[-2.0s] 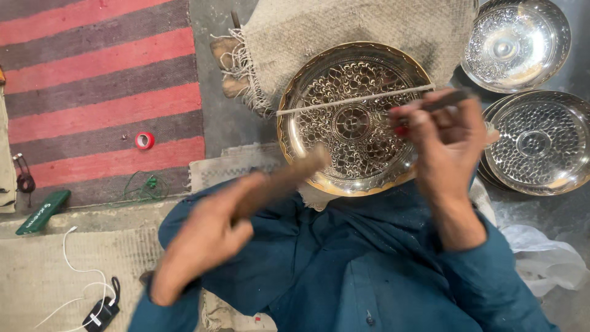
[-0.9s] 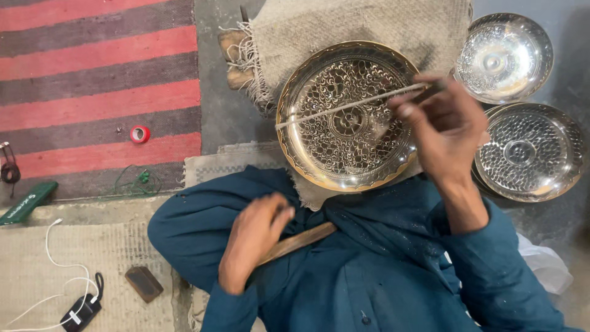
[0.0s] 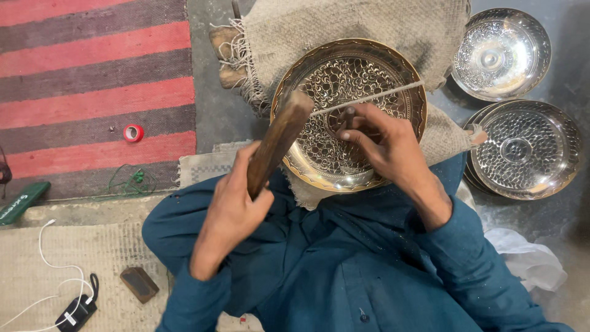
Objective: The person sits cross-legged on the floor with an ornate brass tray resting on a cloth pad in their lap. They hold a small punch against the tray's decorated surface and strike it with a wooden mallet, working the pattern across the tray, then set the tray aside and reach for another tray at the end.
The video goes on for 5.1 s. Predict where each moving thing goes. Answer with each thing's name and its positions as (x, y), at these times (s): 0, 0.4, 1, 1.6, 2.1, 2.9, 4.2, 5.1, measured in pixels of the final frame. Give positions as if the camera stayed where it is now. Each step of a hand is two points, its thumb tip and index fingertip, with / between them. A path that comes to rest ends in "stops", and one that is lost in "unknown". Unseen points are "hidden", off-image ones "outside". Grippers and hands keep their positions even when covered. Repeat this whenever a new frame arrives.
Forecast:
wooden mallet stick: (269, 157) (281, 116) (278, 120) (264, 130) (273, 108) (279, 103) (275, 133) (275, 113)
left hand: (266, 186)/(259, 141) (263, 157)/(268, 98) (255, 149)/(266, 96) (254, 149)/(267, 97) (251, 143)/(265, 93) (246, 134)/(267, 80) (256, 158)/(259, 98) (253, 150)/(258, 100)

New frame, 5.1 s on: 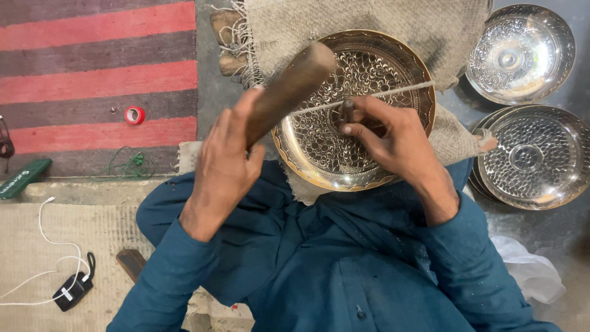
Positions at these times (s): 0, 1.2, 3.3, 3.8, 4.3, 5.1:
wooden mallet stick: (272, 106) (270, 116) (290, 269) stops
small metal punch with red tape: (346, 114) (347, 114) (293, 195) (459, 81) (462, 91) (500, 139)
ornate brass tray: (352, 111) (352, 111) (352, 111) (355, 109) (364, 107) (362, 108)
left hand: (252, 141)/(258, 90) (249, 137)/(260, 82) (310, 186)/(303, 189) (318, 171)/(310, 172) (284, 113)/(282, 111) (243, 162)/(242, 155)

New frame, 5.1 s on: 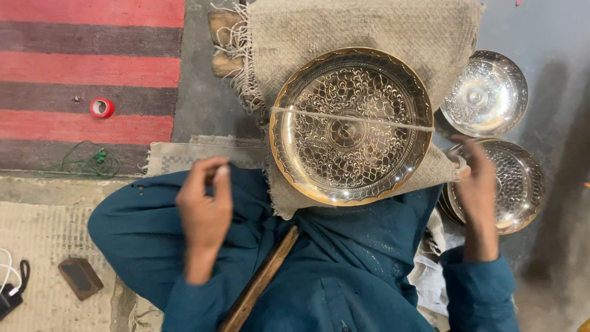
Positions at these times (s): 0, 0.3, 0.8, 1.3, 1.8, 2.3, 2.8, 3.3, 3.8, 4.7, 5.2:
wooden mallet stick: (258, 284) (258, 284) (255, 276) (232, 238) (257, 223) (257, 213) (257, 214) (245, 207) (257, 211) (238, 215) (242, 201)
small metal punch with red tape: (466, 167) (475, 182) (385, 137) (326, 151) (315, 161) (312, 159) (311, 159) (311, 158) (312, 162) (312, 159) (312, 155)
left hand: (222, 168)/(221, 161) (238, 271)/(235, 268) (260, 276)/(251, 257) (255, 258)/(241, 225) (275, 237)/(255, 201) (260, 226)/(241, 183) (259, 221)/(238, 178) (252, 216)/(234, 173) (255, 216)/(235, 173) (252, 213)/(236, 169) (261, 213)/(228, 171)
right hand: (450, 159)/(451, 140) (471, 190)/(478, 180) (387, 152)/(383, 139) (334, 167)/(323, 159) (326, 176)/(308, 164) (323, 174)/(306, 162) (320, 176)/(305, 164) (324, 172)/(307, 160) (323, 176)/(305, 164) (325, 173)/(305, 160) (323, 168)/(306, 154)

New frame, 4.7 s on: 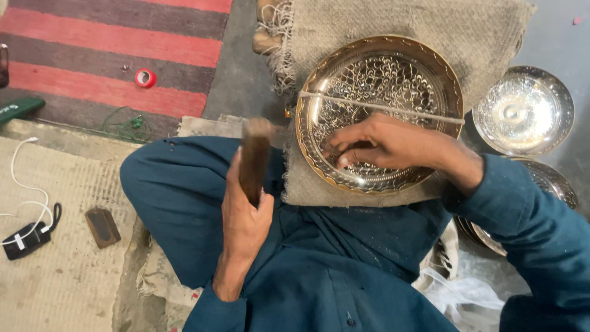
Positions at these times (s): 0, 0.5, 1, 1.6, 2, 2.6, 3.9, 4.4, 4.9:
wooden mallet stick: (252, 180) (259, 172) (242, 182) (270, 174) (268, 151) (273, 145) (262, 132) (273, 138) (268, 129)
small metal punch with red tape: (331, 150) (332, 146) (328, 152) (341, 136) (340, 136) (341, 139) (338, 142) (341, 140) (343, 135)
left hand: (266, 194)/(257, 148) (274, 196)/(249, 150) (263, 197)/(242, 153) (276, 201)/(265, 152) (262, 177)/(256, 125) (262, 171)/(269, 121) (259, 158)/(268, 111) (261, 157)/(268, 110) (267, 161)/(261, 104)
right hand: (342, 166)/(325, 151) (341, 160)/(326, 144) (339, 167)/(321, 153) (345, 154)/(339, 139) (346, 154)/(339, 135) (347, 156)/(338, 138) (345, 158)/(335, 136) (346, 158)/(341, 143) (345, 153)/(340, 132)

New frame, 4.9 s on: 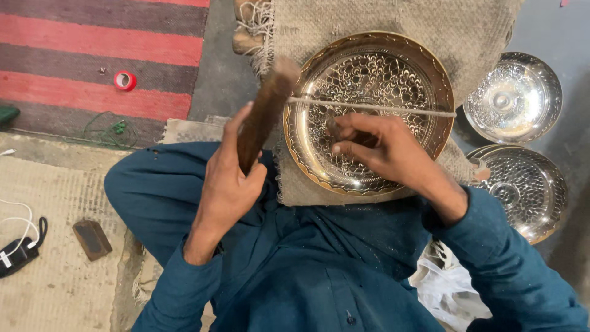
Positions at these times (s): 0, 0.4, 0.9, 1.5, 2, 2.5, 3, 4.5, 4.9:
wooden mallet stick: (256, 131) (251, 142) (248, 141) (267, 132) (276, 121) (273, 124) (266, 130) (271, 113) (265, 106)
small metal punch with red tape: (334, 133) (331, 133) (345, 124) (344, 129) (346, 129) (345, 130) (345, 134) (349, 123) (347, 126)
left hand: (258, 164)/(248, 106) (244, 162)/(249, 110) (251, 172)/(239, 122) (251, 161)/(254, 108) (255, 159)/(266, 102) (251, 149)/(263, 101) (249, 149)/(260, 100) (252, 148)/(258, 90) (241, 136)/(270, 87)
right hand: (336, 152)/(330, 130) (335, 149)/(322, 131) (348, 143)/(340, 124) (344, 145)/(340, 119) (345, 145)/(344, 125) (346, 146)/(341, 127) (345, 147)/(340, 132) (345, 141)/(347, 123) (341, 142)/(349, 136)

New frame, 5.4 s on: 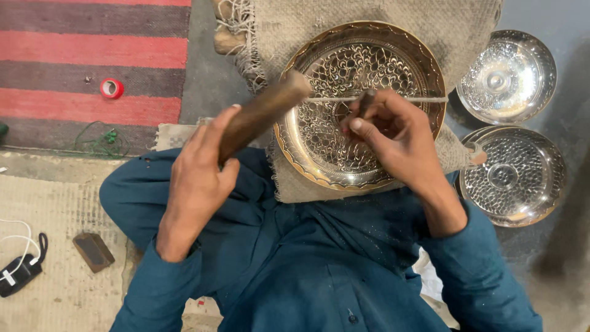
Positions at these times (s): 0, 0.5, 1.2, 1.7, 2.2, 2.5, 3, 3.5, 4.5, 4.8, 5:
wooden mallet stick: (244, 127) (268, 116) (269, 106) (265, 107) (275, 91) (259, 103) (267, 86) (261, 96) (266, 36) (267, 82) (243, 140)
small metal punch with red tape: (360, 111) (356, 118) (355, 123) (350, 124) (354, 118) (352, 124) (354, 118) (351, 122) (351, 113) (398, 108) (406, 134)
left hand: (231, 158)/(232, 105) (252, 156)/(258, 93) (250, 129)/(282, 67) (248, 122)/(273, 64) (235, 119)/(268, 70) (239, 113)/(271, 66) (241, 115)/(268, 63) (240, 108)/(271, 62) (244, 103)/(257, 24) (233, 128)/(252, 63) (224, 182)/(224, 128)
right hand: (354, 123)/(355, 113) (350, 133)/(356, 110) (347, 132)/(350, 111) (344, 134)/(352, 114) (346, 133)/(349, 111) (345, 134)/(353, 111) (346, 132)/(352, 106) (347, 135)/(347, 110) (346, 130)/(348, 109) (387, 116)/(393, 105) (401, 122)/(405, 117)

